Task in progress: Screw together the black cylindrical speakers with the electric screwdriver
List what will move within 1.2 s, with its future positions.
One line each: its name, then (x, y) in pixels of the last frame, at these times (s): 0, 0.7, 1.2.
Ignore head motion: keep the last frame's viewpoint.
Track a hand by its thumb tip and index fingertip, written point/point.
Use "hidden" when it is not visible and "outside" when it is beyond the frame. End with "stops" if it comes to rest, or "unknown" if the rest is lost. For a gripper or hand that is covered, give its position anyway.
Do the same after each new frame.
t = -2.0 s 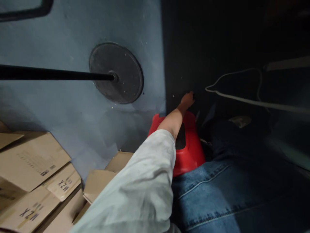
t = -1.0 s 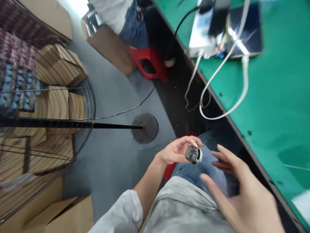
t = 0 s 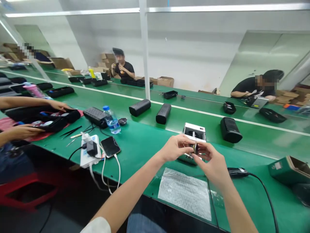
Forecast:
small round silver speaker driver: (195, 148) (207, 137) (206, 138)
left hand: (197, 151)/(197, 145) (204, 142)/(207, 134) (204, 136)/(202, 137)
right hand: (192, 153)/(195, 144) (204, 143)/(208, 134) (204, 142)/(207, 134)

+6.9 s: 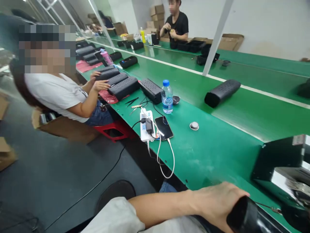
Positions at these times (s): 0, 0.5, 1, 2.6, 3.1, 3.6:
black cylindrical speaker: (257, 220) outside outside outside outside (252, 232)
left hand: outside/(247, 210) outside/(250, 203) outside/(252, 195) outside/(253, 194) (231, 215)/(240, 189) (236, 217)/(238, 187)

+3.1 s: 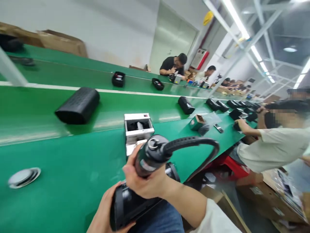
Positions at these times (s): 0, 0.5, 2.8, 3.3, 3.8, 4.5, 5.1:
black cylindrical speaker: (143, 199) (141, 202) (149, 193) (148, 193) (147, 192) (150, 193) (150, 191)
black corded electric screwdriver: (150, 157) (142, 158) (201, 134) (188, 143) (192, 138) (169, 111) (201, 135)
left hand: (128, 212)/(121, 185) (129, 210)/(120, 185) (128, 221)/(122, 186) unknown
right hand: (115, 171)/(130, 161) (104, 182)/(132, 161) (172, 140)/(179, 135) (170, 149)/(176, 148) (172, 146)/(175, 140) (148, 118)/(155, 112) (185, 128)/(192, 121)

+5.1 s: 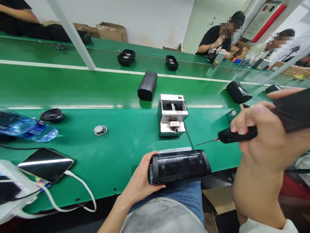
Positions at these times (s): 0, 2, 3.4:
black corded electric screwdriver: (279, 118) outside (220, 89)
left hand: (161, 183)/(156, 153) (159, 172)/(156, 150) (165, 184)/(153, 147)
right hand: (247, 108)/(264, 98) (270, 111)/(285, 88) (193, 94)/(206, 91)

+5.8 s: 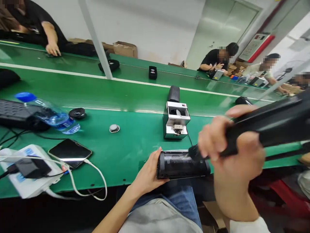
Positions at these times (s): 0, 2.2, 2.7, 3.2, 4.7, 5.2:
black corded electric screwdriver: (259, 128) hidden hidden (210, 104) hidden hidden

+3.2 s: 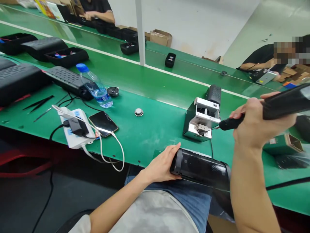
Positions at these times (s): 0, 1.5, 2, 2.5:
black cylindrical speaker: (201, 168) (207, 173) (202, 169) (201, 168)
black corded electric screwdriver: (271, 109) hidden hidden (295, 119)

